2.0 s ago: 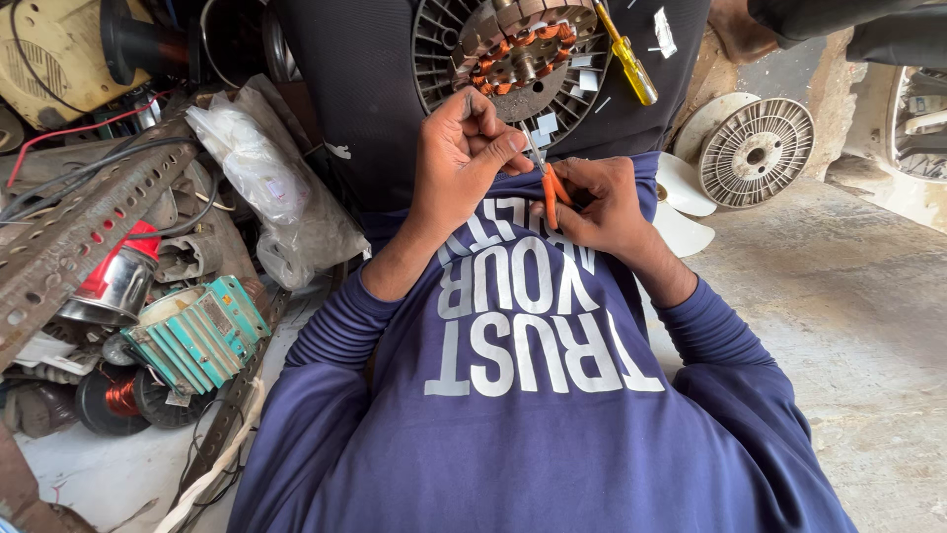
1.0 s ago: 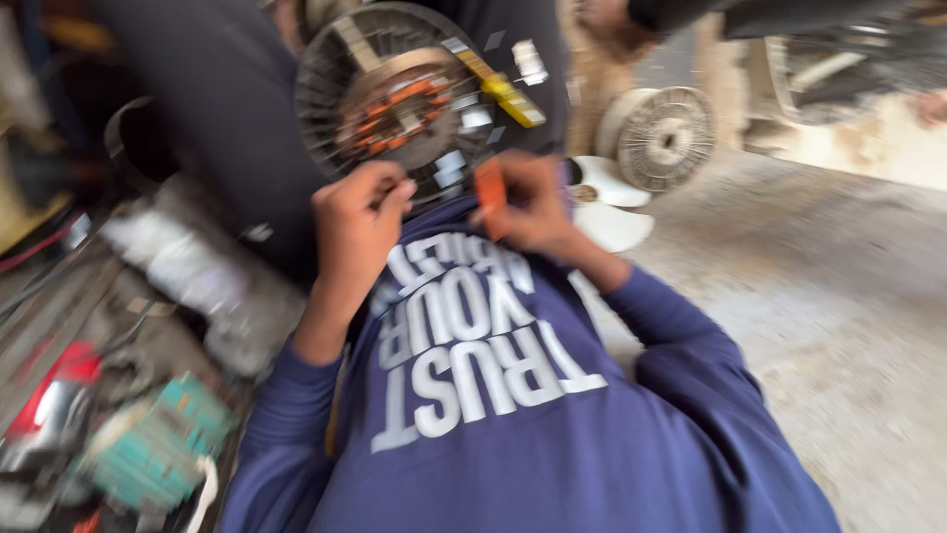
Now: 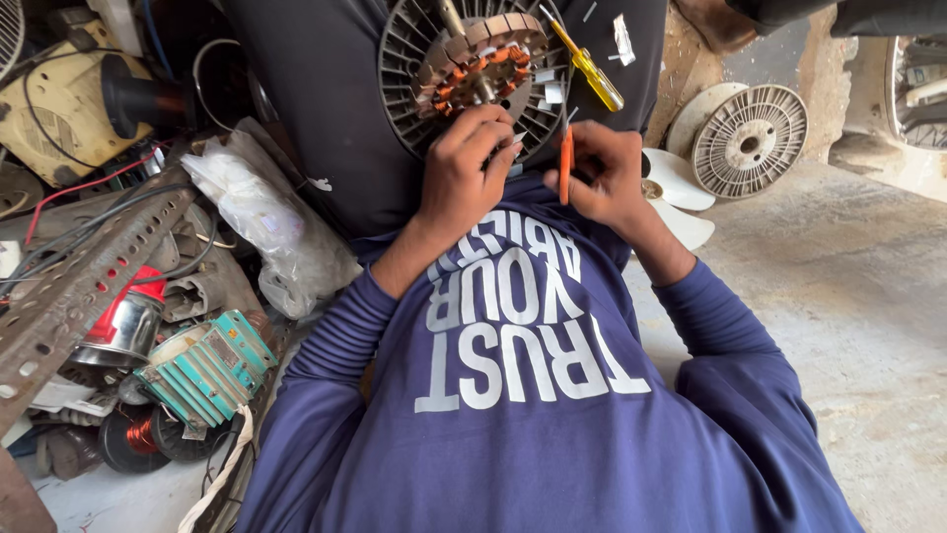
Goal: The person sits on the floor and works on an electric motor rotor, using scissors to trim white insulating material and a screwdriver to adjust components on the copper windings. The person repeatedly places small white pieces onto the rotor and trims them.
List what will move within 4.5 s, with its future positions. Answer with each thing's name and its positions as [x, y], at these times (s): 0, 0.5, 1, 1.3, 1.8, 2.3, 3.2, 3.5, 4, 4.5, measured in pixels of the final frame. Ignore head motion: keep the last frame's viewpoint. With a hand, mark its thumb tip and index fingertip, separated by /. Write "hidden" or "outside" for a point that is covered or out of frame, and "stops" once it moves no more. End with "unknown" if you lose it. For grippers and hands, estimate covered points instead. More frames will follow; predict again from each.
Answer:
orange-handled scissors: [565, 151] [537, 180] [534, 179] [535, 180] [538, 174] [532, 180] [574, 132] [576, 125] [566, 149] [532, 173]
small white insulation piece: [518, 139] [510, 141] [507, 140] [506, 140] [506, 133] [511, 136] [467, 152] [469, 140] hidden hidden
left hand: [518, 144]/[511, 134] [509, 141]/[510, 132] [508, 136]/[496, 127] [506, 136]/[493, 130] [505, 136]/[503, 119] [506, 133]/[504, 133] [474, 151]/[473, 135] [469, 140]/[465, 123] [523, 148]/[520, 139] [504, 136]/[505, 133]
right hand: [547, 177]/[560, 147] [530, 212]/[532, 172] [527, 215]/[531, 178] [527, 215]/[534, 185] [528, 208]/[539, 183] [520, 210]/[531, 179] [554, 172]/[564, 149] [556, 163]/[568, 142] [545, 179]/[559, 150] [520, 210]/[526, 173]

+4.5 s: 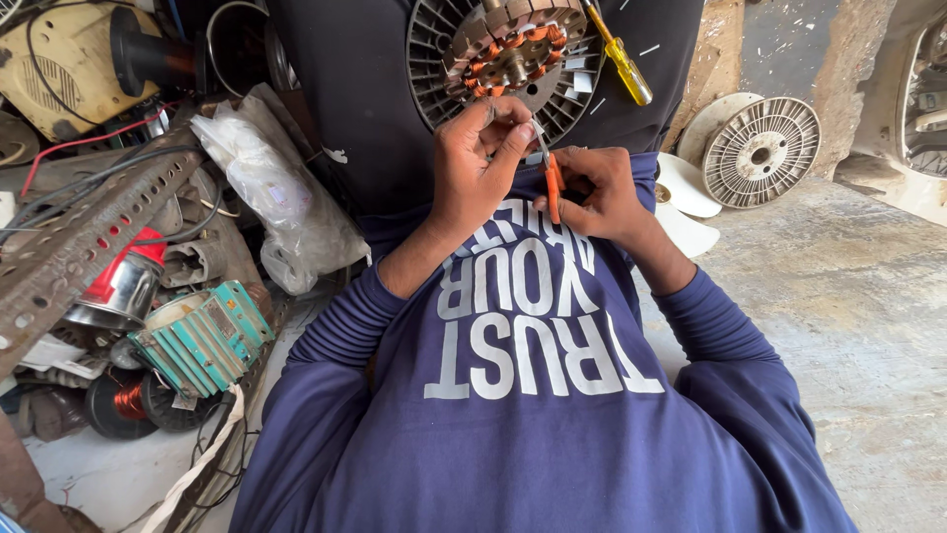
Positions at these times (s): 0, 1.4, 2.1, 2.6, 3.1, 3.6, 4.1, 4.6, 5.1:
orange-handled scissors: [550, 167] [560, 164] [549, 167] [582, 145] [592, 132] [575, 149] [558, 169] [564, 174] [563, 175]
small white insulation piece: [534, 127] [528, 131] [531, 121] [498, 129] [478, 120] hidden hidden hidden hidden
small white insulation piece: [533, 157] [533, 157] [533, 157] [533, 157] [533, 157] [538, 133] stops
left hand: [528, 127]/[530, 124] [525, 129]/[529, 109] [529, 121]/[527, 123] [498, 132]/[500, 123] [519, 156]/[527, 144] [540, 139]/[534, 140] [536, 127]/[514, 96] [538, 130]/[521, 100] [538, 131]/[519, 102]
right hand: [535, 204]/[544, 167] [544, 200]/[555, 172] [533, 201]/[544, 173] [557, 174]/[571, 153] [571, 159]/[585, 137] [559, 185]/[573, 156] [546, 204]/[555, 170] [553, 208]/[562, 181] [552, 212]/[559, 184]

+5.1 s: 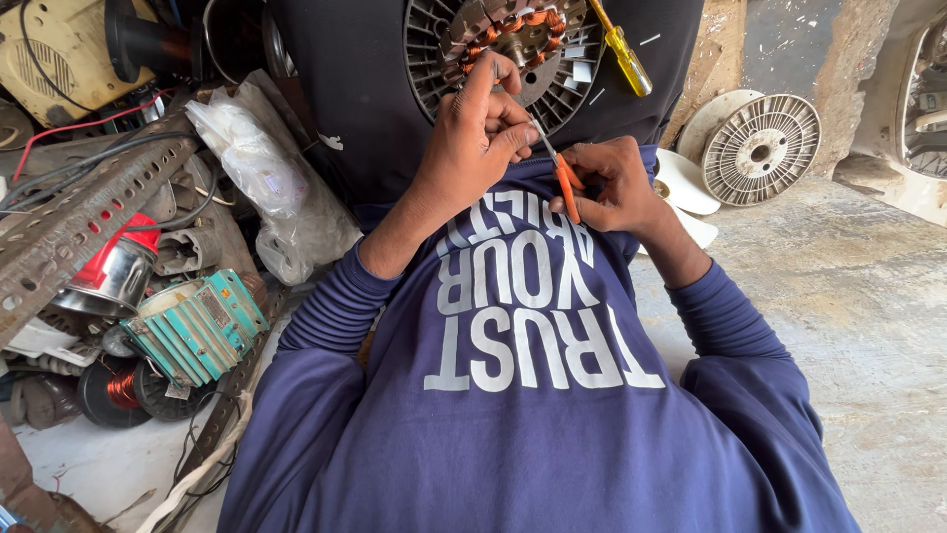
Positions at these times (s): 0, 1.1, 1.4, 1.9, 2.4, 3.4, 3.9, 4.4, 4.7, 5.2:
orange-handled scissors: [561, 166] [549, 151] [549, 156] [548, 154] [550, 155] [543, 152] [543, 155] [633, 114] [632, 118] [598, 135]
small white insulation piece: [534, 127] [535, 106] [534, 106] [533, 106] [535, 107] [530, 117] [530, 126] [481, 124] [481, 124] hidden
small white insulation piece: [582, 71] [582, 71] [582, 71] [582, 71] [582, 71] [582, 71] [582, 71] [582, 71] [589, 71] [567, 126]
left hand: [536, 119]/[517, 89] [530, 109]/[527, 102] [530, 110]/[528, 106] [527, 110]/[524, 104] [530, 113]/[528, 106] [527, 116]/[527, 115] [528, 130]/[529, 126] [486, 114]/[486, 103] [570, 83]/[569, 90] [562, 126]/[555, 124]
right hand: [549, 203]/[556, 175] [529, 189]/[544, 157] [532, 191]/[545, 163] [528, 188]/[560, 177] [530, 195]/[548, 164] [525, 183]/[542, 165] [527, 192]/[540, 166] [603, 133]/[613, 114] [597, 140]/[610, 115] [567, 165]/[587, 134]

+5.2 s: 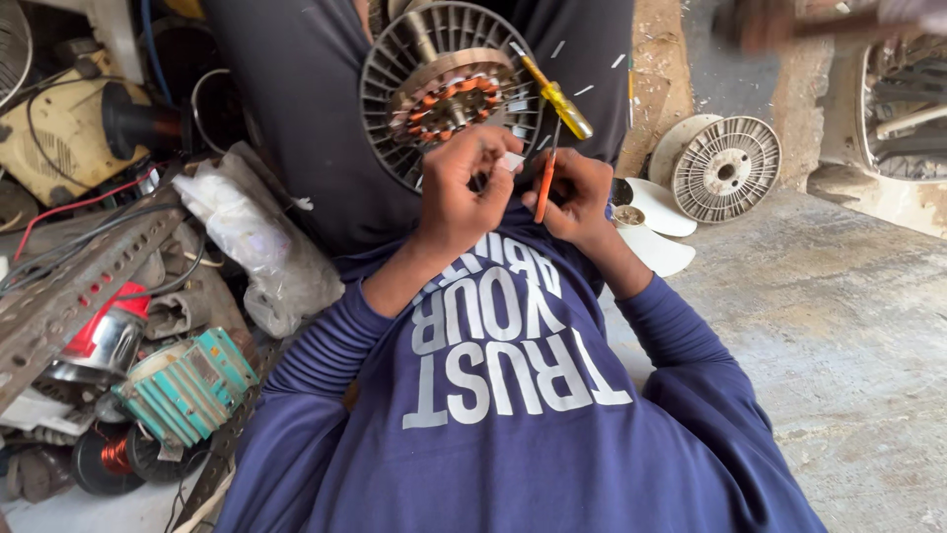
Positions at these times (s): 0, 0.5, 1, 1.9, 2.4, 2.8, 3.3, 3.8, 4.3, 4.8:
orange-handled scissors: [549, 166] [497, 202] [500, 199] [503, 199] [501, 204] [503, 198] [504, 195] stops
small white insulation piece: [511, 161] [472, 166] [478, 167] [477, 167] [481, 173] [482, 175] [471, 153] [484, 157] [483, 161] [492, 172]
left hand: [508, 162]/[501, 161] [474, 166]/[462, 131] [481, 160]/[456, 136] [478, 163]/[457, 153] [485, 170]/[464, 157] [483, 173]/[464, 155] [472, 154]/[471, 149] [484, 158]/[482, 153] [481, 159]/[479, 154] [492, 169]/[487, 167]
right hand: [524, 195]/[540, 165] [492, 231]/[502, 192] [499, 235]/[501, 198] [500, 228]/[519, 210] [498, 237]/[517, 215] [499, 226]/[519, 208] [497, 230]/[507, 197] [497, 230]/[504, 199] [496, 227]/[519, 210] [495, 223]/[512, 208]

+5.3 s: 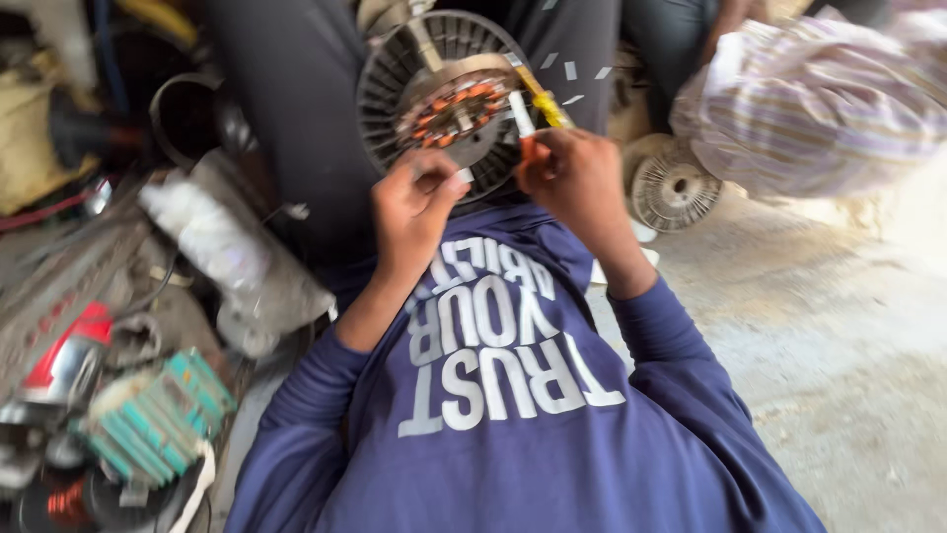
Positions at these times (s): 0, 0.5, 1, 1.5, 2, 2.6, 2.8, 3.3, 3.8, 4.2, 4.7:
copper-wound motor rotor with shaft: [453, 104] [453, 104] [453, 104] [453, 104] [453, 104] [453, 104] [453, 104] [453, 104] [453, 104] [453, 104] [455, 76]
small white insulation piece: [465, 176] [486, 192] [501, 204] [518, 205] [508, 195] [522, 196] [523, 192] [516, 197] [522, 188] [522, 148] [491, 101]
left hand: [464, 176]/[459, 170] [480, 194]/[478, 188] [496, 200]/[472, 178] [514, 203]/[488, 185] [506, 198]/[494, 185] [521, 189]/[509, 192] [523, 196]/[511, 194] [515, 190]/[510, 194] [520, 192]/[512, 182] [478, 142]/[450, 108] [457, 111]/[452, 75]
right hand: [528, 160]/[536, 136] [534, 188]/[543, 177] [521, 196]/[509, 195] [529, 202]/[523, 199] [509, 194]/[512, 189] [532, 196]/[526, 183] [535, 192]/[530, 183] [530, 199]/[522, 187] [527, 189]/[530, 181] [522, 144]/[530, 142] [493, 93]/[502, 97]

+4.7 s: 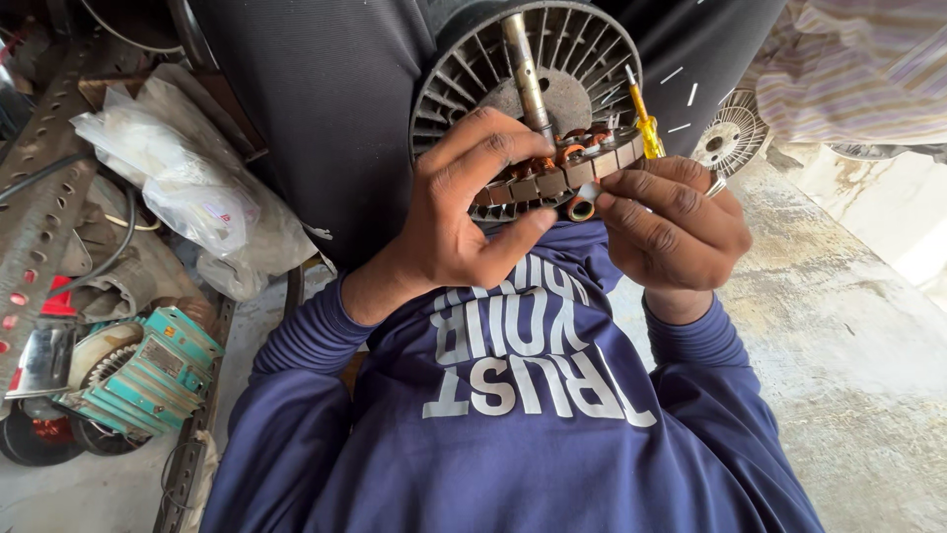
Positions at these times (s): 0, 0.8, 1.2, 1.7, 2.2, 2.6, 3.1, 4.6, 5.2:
copper-wound motor rotor with shaft: [556, 169] [552, 175] [549, 171] [545, 162] [548, 146] [553, 154] [560, 168] [582, 171] [585, 182]
small white insulation piece: [587, 192] [564, 198] [561, 191] hidden hidden hidden hidden hidden hidden
left hand: [544, 203]/[545, 149] [554, 198]/[547, 177] [558, 197]/[552, 164] [554, 187]/[551, 149] [543, 170]/[542, 140] [555, 200]/[539, 143] [549, 187]/[548, 162] [581, 205]/[568, 171] [580, 210]/[554, 167]
right hand: [593, 181]/[605, 195] [579, 195]/[580, 196] [573, 188]/[572, 187] [557, 180]/[559, 176] [574, 172]/[568, 160] [567, 189]/[600, 173] [577, 198]/[618, 201] [626, 185]/[683, 153] [676, 177]/[704, 161]

